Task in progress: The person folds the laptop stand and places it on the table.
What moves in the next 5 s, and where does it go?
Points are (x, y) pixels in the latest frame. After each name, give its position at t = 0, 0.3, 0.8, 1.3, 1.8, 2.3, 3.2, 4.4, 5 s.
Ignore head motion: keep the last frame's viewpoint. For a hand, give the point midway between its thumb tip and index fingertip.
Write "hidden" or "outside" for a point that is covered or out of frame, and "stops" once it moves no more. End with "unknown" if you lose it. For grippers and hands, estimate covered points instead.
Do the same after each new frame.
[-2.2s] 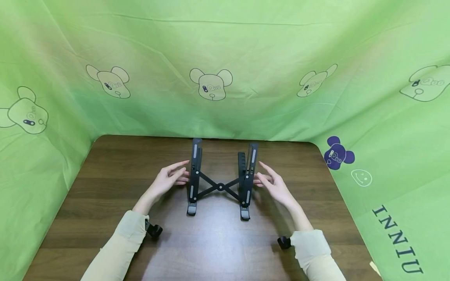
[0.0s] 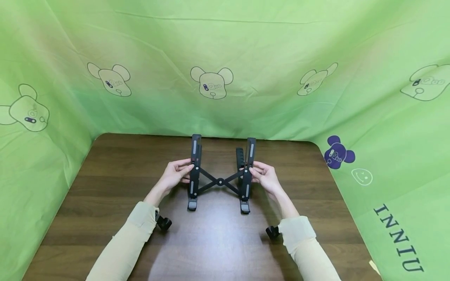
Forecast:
black folding laptop stand: (221, 182) (221, 182) (220, 182) (220, 181) (219, 180) (218, 179) (216, 175) (212, 172) (212, 172)
right hand: (259, 165) (260, 165) (259, 165) (259, 165) (257, 165) (255, 166) (250, 165) (242, 164) (240, 164)

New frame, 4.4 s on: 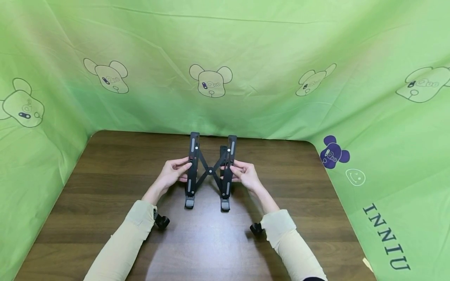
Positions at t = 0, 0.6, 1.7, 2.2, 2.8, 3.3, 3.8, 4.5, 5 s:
right hand: (240, 163) (238, 163) (235, 163) (235, 163) (233, 164) (233, 165) (231, 164) (229, 164) (227, 164)

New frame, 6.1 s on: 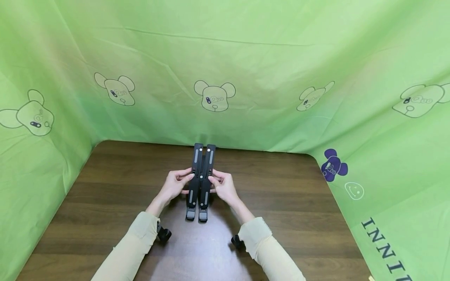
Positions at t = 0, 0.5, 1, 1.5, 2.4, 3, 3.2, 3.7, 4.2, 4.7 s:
left hand: (205, 173) (205, 172) (205, 172) (205, 172) (201, 196) (202, 199) (202, 199) (204, 198) (204, 196) (203, 194)
right hand: (221, 174) (218, 173) (217, 173) (218, 173) (226, 151) (218, 149) (218, 149) (219, 150) (222, 150) (224, 150)

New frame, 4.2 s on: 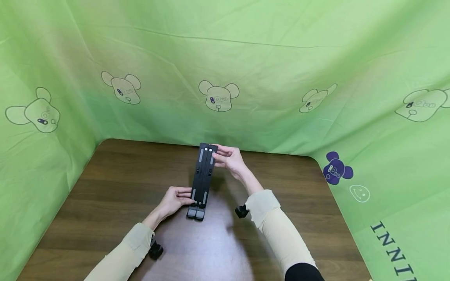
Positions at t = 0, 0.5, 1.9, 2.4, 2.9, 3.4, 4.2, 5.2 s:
left hand: (206, 196) (205, 194) (205, 189) (204, 187) (203, 184) (203, 182) (194, 187) (192, 192)
right hand: (225, 150) (227, 150) (233, 151) (234, 152) (237, 152) (237, 152) (239, 150) (241, 152)

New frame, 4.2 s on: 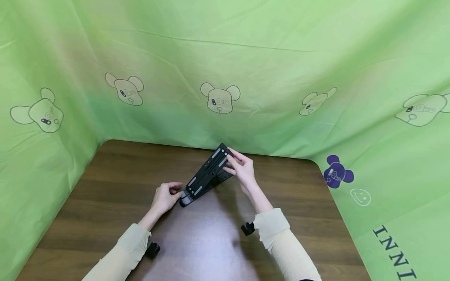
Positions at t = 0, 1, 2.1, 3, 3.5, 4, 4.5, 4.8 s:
left hand: (195, 188) (193, 193) (190, 186) (191, 179) (191, 175) (193, 171) stops
right hand: (240, 152) (242, 154) (244, 158) (244, 163) stops

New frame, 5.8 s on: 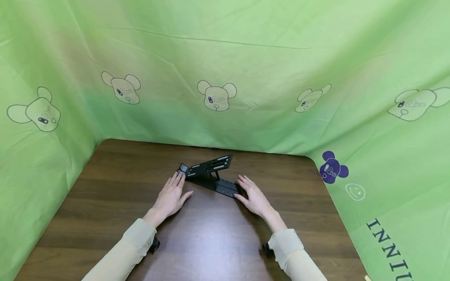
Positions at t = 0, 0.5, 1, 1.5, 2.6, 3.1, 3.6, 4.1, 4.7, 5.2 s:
right hand: (247, 187) (247, 190) (247, 192) (247, 194) (246, 199) (244, 202) (241, 206) (238, 206) (235, 208) (237, 202)

